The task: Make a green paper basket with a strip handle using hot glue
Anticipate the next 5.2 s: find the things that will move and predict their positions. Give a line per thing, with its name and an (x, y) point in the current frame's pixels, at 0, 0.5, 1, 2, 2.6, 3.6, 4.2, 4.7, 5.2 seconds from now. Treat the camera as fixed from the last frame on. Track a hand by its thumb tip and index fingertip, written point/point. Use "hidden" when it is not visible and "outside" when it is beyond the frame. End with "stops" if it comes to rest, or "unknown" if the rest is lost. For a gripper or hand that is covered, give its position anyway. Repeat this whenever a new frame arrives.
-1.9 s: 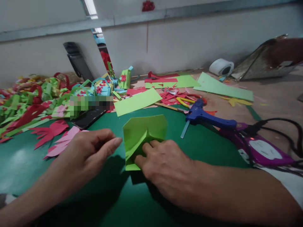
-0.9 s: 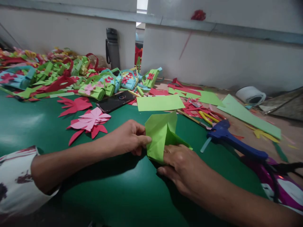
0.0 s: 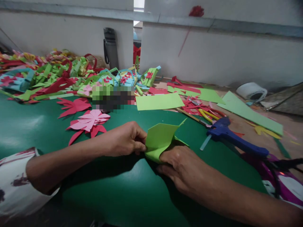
folded green paper basket: (162, 140) (162, 140) (163, 131) (161, 131) (165, 129) (167, 137) (165, 134) (168, 135) (170, 134)
left hand: (148, 151)/(145, 157) (150, 152)/(147, 156) (157, 143)/(154, 145) (155, 144)/(154, 147) (154, 139)/(155, 148) (158, 132)/(164, 130) (159, 135)/(161, 128) (146, 116)/(146, 110) (178, 163)/(166, 172)
right hand: (161, 168)/(167, 172) (157, 164)/(159, 172) (165, 155)/(177, 161) (163, 155)/(174, 160) (167, 150)/(162, 158) (184, 137)/(175, 125) (187, 140)/(205, 152) (189, 142)/(205, 151) (187, 145)/(202, 158)

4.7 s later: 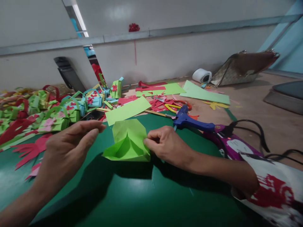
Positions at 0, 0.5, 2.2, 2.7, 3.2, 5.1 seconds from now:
folded green paper basket: (128, 143) (131, 141) (133, 142) (132, 144) (133, 144) (139, 139)
left hand: (102, 133)/(103, 127) (143, 166)/(137, 179) unknown
right hand: (150, 141)/(161, 145) (150, 144)/(161, 152) (151, 163)/(154, 161) (152, 162)/(154, 166) (155, 161)/(160, 165) (150, 144)/(155, 151)

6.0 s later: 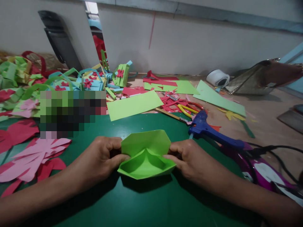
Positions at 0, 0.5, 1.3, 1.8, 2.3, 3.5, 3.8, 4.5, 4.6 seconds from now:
folded green paper basket: (146, 155) (146, 156) (142, 146) (140, 143) (139, 143) (141, 144) (142, 145) (146, 145) (146, 145)
left hand: (132, 156)/(132, 164) (129, 158)/(132, 164) (129, 149)/(119, 144) (129, 149)/(123, 144) (123, 151)/(119, 143) (116, 159)/(125, 144) (120, 168)/(124, 171) (125, 165)/(120, 179) (126, 165)/(119, 182)
right hand: (163, 155)/(174, 166) (168, 157)/(165, 167) (168, 145)/(162, 145) (160, 163)/(151, 157) (155, 156)/(153, 164) (152, 151)/(152, 156) (154, 151)/(153, 157) (186, 148)/(183, 149) (180, 158)/(181, 162)

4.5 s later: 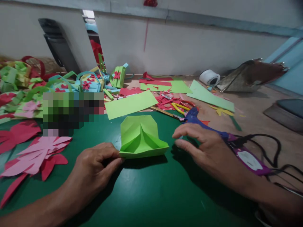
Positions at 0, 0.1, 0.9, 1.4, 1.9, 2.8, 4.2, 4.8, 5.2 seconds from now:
left hand: (122, 157)/(118, 169) (123, 156)/(117, 171) (123, 154)/(114, 168) (122, 154)/(118, 164) (121, 152)/(120, 161) (126, 149)/(113, 115) (130, 142)/(122, 134) (143, 144)/(142, 145) (142, 143)/(139, 146)
right hand: (176, 139)/(174, 140) (172, 149)/(173, 152) (161, 149)/(167, 157) (161, 148)/(167, 157) (163, 148)/(161, 133) (161, 143)/(160, 149) (157, 142)/(162, 150) (159, 141)/(164, 149) (161, 142)/(158, 135)

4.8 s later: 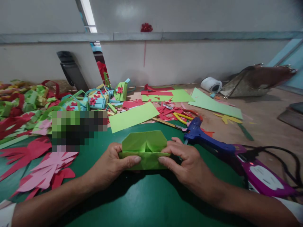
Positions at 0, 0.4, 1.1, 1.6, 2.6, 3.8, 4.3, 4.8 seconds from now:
folded green paper basket: (144, 151) (144, 150) (143, 151) (147, 148) (148, 151) (150, 161) (149, 162) (145, 160)
left hand: (143, 160)/(143, 160) (143, 158)/(141, 161) (143, 160)/(140, 160) (145, 157)/(146, 155) (147, 163)/(140, 172) (155, 162)/(151, 161) (153, 159)/(149, 157) (150, 155)/(144, 151)
right hand: (160, 156)/(165, 165) (162, 157)/(159, 149) (160, 159)/(166, 164) (161, 153)/(165, 163) (159, 158)/(162, 163) (157, 162)/(161, 172) (163, 162)/(163, 130) (161, 164)/(163, 169)

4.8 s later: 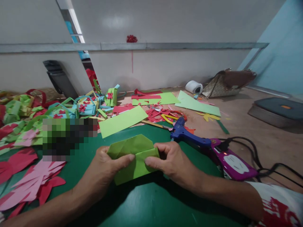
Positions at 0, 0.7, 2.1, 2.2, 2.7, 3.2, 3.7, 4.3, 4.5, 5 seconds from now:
folded green paper basket: (133, 160) (130, 152) (141, 146) (142, 146) (143, 145) (139, 151) (138, 152) (138, 156) stops
left hand: (136, 154)/(133, 151) (133, 152)/(130, 146) (136, 152)/(138, 151) (134, 151)/(138, 152) (133, 153)/(137, 154) (133, 147)/(136, 153) (134, 150)/(132, 155) (134, 153)/(132, 156) (133, 152)/(129, 157) (132, 151)/(135, 152)
right hand: (146, 161)/(149, 165) (148, 163)/(149, 159) (151, 143)/(149, 148) (152, 142)/(146, 143) (151, 141)/(146, 140) (147, 146)/(149, 153) (147, 148)/(152, 154) (148, 149)/(156, 155) (148, 148)/(154, 154) (149, 150)/(151, 155)

